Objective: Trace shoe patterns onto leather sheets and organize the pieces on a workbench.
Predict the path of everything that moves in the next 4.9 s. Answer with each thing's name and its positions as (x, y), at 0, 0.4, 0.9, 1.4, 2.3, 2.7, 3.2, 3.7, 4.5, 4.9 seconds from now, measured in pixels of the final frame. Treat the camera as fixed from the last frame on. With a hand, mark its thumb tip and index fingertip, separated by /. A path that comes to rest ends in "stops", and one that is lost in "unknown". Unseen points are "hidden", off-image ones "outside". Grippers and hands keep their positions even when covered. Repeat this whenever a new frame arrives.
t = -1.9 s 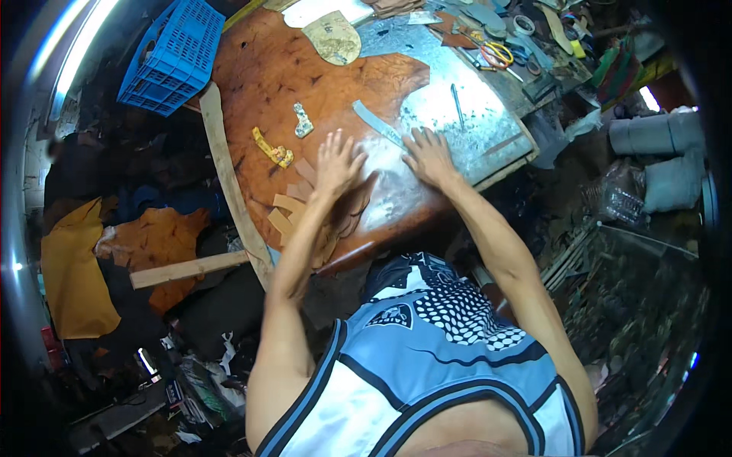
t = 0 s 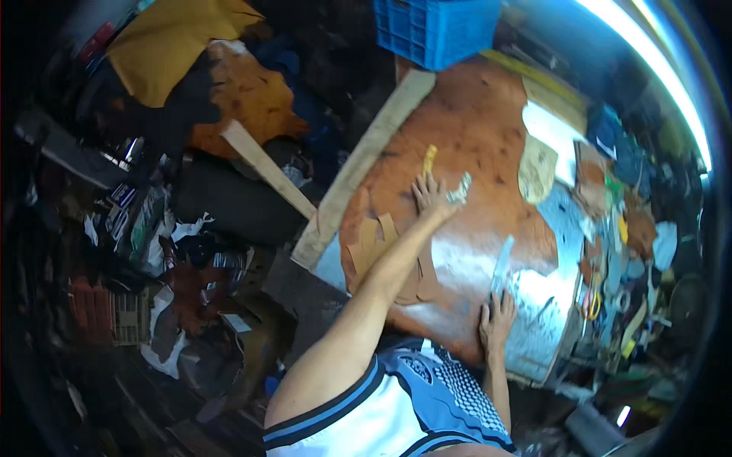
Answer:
long curved blue-grey pattern template: (502, 266) (502, 266) (502, 266) (502, 266) (500, 260) (506, 253) (515, 247) (526, 269) (544, 280) (541, 282)
thin dark pen: (544, 306) (544, 306) (544, 306) (544, 306) (544, 306) (553, 291) hidden hidden hidden hidden
small blue-white patterned template: (460, 190) (460, 190) (460, 190) (454, 182) (438, 168) stops
small yellow template: (429, 162) (422, 162) (422, 158) (429, 154) (414, 153) stops
left hand: (461, 198)/(441, 172) (432, 194)/(424, 173) (428, 184)/(425, 167) (467, 193)/(455, 171) (476, 309)/(482, 286) (515, 304)/(516, 279) (523, 293)/(524, 276) (514, 321)/(506, 298) (545, 425)/(533, 421) (496, 434)/(496, 418)
right hand: (486, 304)/(495, 290) (482, 296)/(498, 281) (484, 288)/(499, 273) (495, 288)/(510, 273) (506, 298)/(518, 289) (558, 307)/(567, 298) (590, 270)/(592, 268) (539, 280)/(541, 263) (529, 313)/(538, 301) (526, 311)/(533, 298)

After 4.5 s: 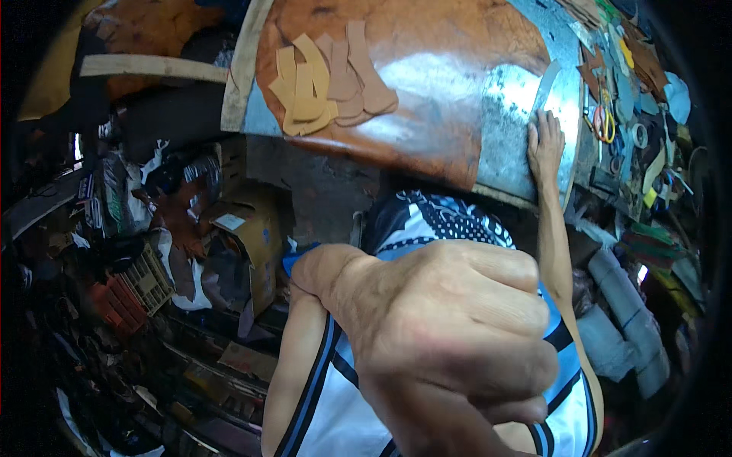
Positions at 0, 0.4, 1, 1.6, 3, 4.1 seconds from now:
long curved blue-grey pattern template: (543, 91) (540, 93) (543, 98) (546, 96) (546, 96) (556, 111)
stack of tan leather cutouts: (302, 87) (302, 87) (297, 88) (307, 80) (488, 6) (475, 2)
stack of brown leather cutouts: (347, 80) (347, 80) (347, 80) (349, 75) (468, 18) (468, 18)
left hand: (557, 421)/(533, 388) (395, 430)/(368, 402) (272, 107)/(259, 100) (310, 98)/(283, 105) (522, 97)/(521, 81) (485, 52)/(472, 19)
right hand: (531, 128)/(539, 112) (525, 125)/(532, 108) (510, 131)/(523, 118) (346, 122)/(345, 88) (554, 125)/(567, 119) (569, 137)/(571, 129)

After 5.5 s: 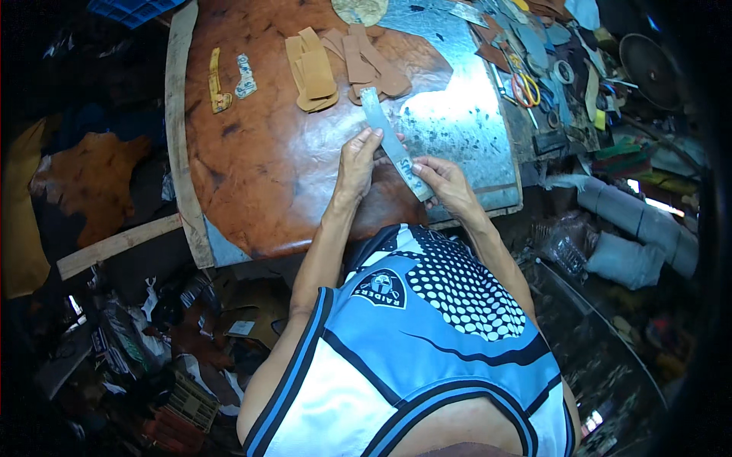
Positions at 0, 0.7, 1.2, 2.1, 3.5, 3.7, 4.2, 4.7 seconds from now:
long curved blue-grey pattern template: (392, 145) (395, 137) (468, 138) (457, 128) (457, 128) (457, 128) (457, 128) (469, 115)
stack of brown leather cutouts: (357, 63) (357, 63) (357, 63) (346, 65) (341, 69) (340, 70) (340, 86) (340, 86)
curved brown leather piece: (382, 62) (382, 62) (382, 62) (382, 62) (375, 58) (399, 45) (420, 59) (420, 59)
curved brown leather piece: hidden hidden hidden hidden hidden hidden (408, 102) (440, 125)
left hand: (377, 130)/(392, 132) (386, 117)/(390, 118) (365, 86)/(358, 78) (378, 85)/(363, 62) (343, 106)/(340, 93) (360, 107)/(352, 93) (410, 133)/(406, 114) (447, 164)/(446, 139)
right hand: (414, 171)/(407, 171) (425, 172)/(418, 157) (487, 170)/(480, 162) (479, 161)/(476, 167) (392, 92)/(388, 77) (410, 76)/(410, 63) (432, 120)/(426, 126) (468, 154)/(480, 141)

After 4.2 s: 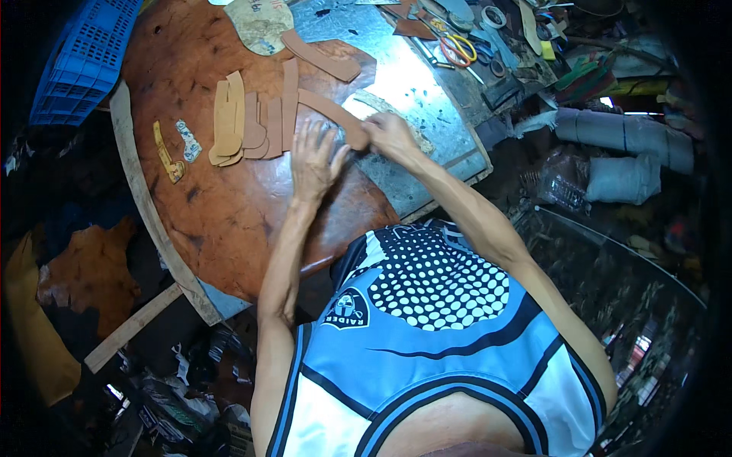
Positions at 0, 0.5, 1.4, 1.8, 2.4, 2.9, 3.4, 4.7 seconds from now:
long curved blue-grey pattern template: (387, 112) (398, 108) (423, 112) stops
curved brown leather piece: (336, 115) (379, 125) (409, 102) (409, 102) hidden hidden hidden (422, 104)
left hand: (348, 148)/(336, 130) (399, 162)/(389, 137) (417, 127)/(391, 102) (417, 128)/(391, 103) (421, 126)/(394, 103) stops
right hand: (366, 125)/(364, 132) (417, 144)/(426, 125) (445, 131)/(438, 121) (448, 137)/(441, 128) (450, 135)/(445, 130) (449, 135)/(444, 129) (449, 135)/(442, 128) (462, 143)/(455, 133)

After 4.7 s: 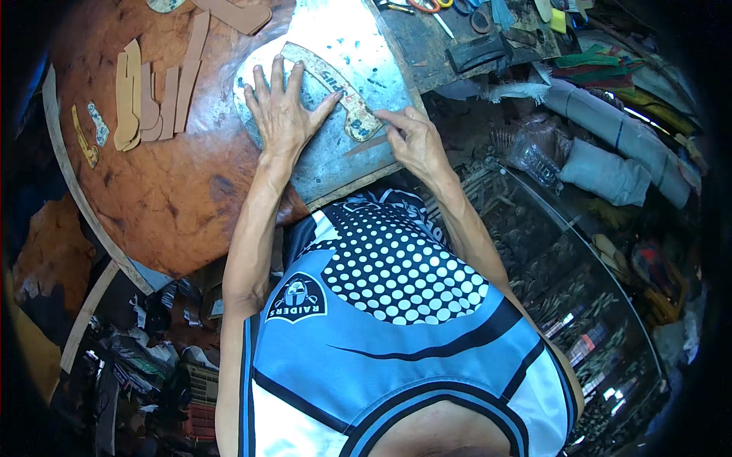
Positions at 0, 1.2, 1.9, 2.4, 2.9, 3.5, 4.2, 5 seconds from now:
stack of tan leather cutouts: (127, 96) (127, 96) (127, 96) (127, 96) (130, 88) (144, 87) (137, 102) (167, 108)
stack of brown leather cutouts: (167, 96) (167, 96) (167, 96) (167, 96) (172, 87) (131, 139) (124, 135) (120, 129)
metal leather-cutting knife: outside outside outside outside outside (206, 121) (181, 116) (186, 126)
left hand: (337, 100)/(300, 65) (356, 100)/(320, 56) (357, 97)/(323, 56) (335, 92)/(298, 56) (154, 100)/(113, 117) (132, 127)/(119, 136) (110, 147)/(117, 135) (129, 158)/(143, 139)
right hand: (386, 130)/(379, 115) outside outside outside outside (154, 140)/(167, 140) (137, 135)/(150, 135) (141, 148)/(150, 145)

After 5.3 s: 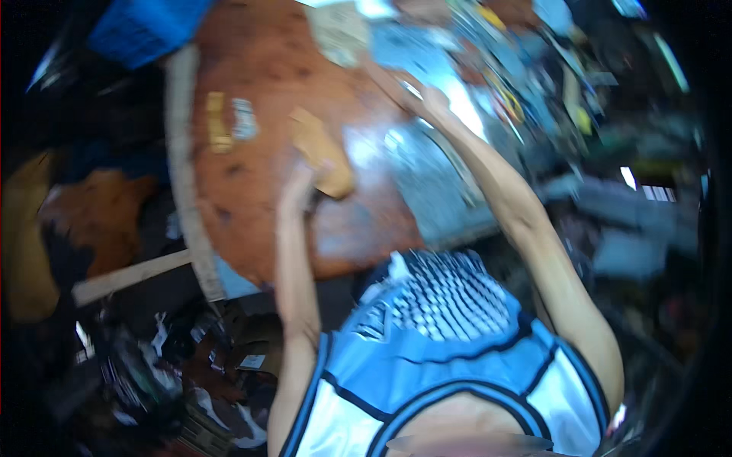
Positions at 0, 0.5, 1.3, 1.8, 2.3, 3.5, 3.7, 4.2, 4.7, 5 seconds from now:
stack of tan leather cutouts: (323, 153) (329, 289) (421, 370) (425, 388) (424, 387) (425, 372) (420, 376) (362, 372) (304, 310) (299, 309)
stack of brown leather cutouts: (333, 130) (376, 270) (414, 395) (412, 401) (410, 396) (412, 377) (407, 380) (344, 371) (295, 305) (300, 300)
curved brown leather piece: (390, 85) (419, 86) (529, 156) hidden hidden hidden hidden hidden hidden hidden
metal leather-cutting knife: (421, 97) (446, 83) (487, 225) (421, 355) (372, 357) (395, 352) (395, 348) (359, 343) (335, 298) (387, 325)
brown padded stool: hidden hidden (419, 342) (419, 342) (419, 342) (417, 356) (412, 358) (353, 357) (303, 313) (302, 318)
left hand: (330, 165)/(329, 154) (354, 315)/(344, 298) (431, 377)/(424, 371) (431, 388)/(427, 385) (420, 384)/(418, 380) (429, 366)/(428, 365) (422, 367)/(421, 366) (368, 367)/(367, 366) (315, 317)/(307, 312) (310, 316)/(305, 313)
right hand: (394, 96)/(398, 82) (432, 85)/(435, 80) (480, 228)/(464, 219) (411, 355)/(399, 348) (381, 356)/(370, 347) (374, 357)/(387, 357) (375, 352)/(391, 354) (335, 338)/(348, 344) (321, 281)/(323, 289) (369, 327)/(384, 329)

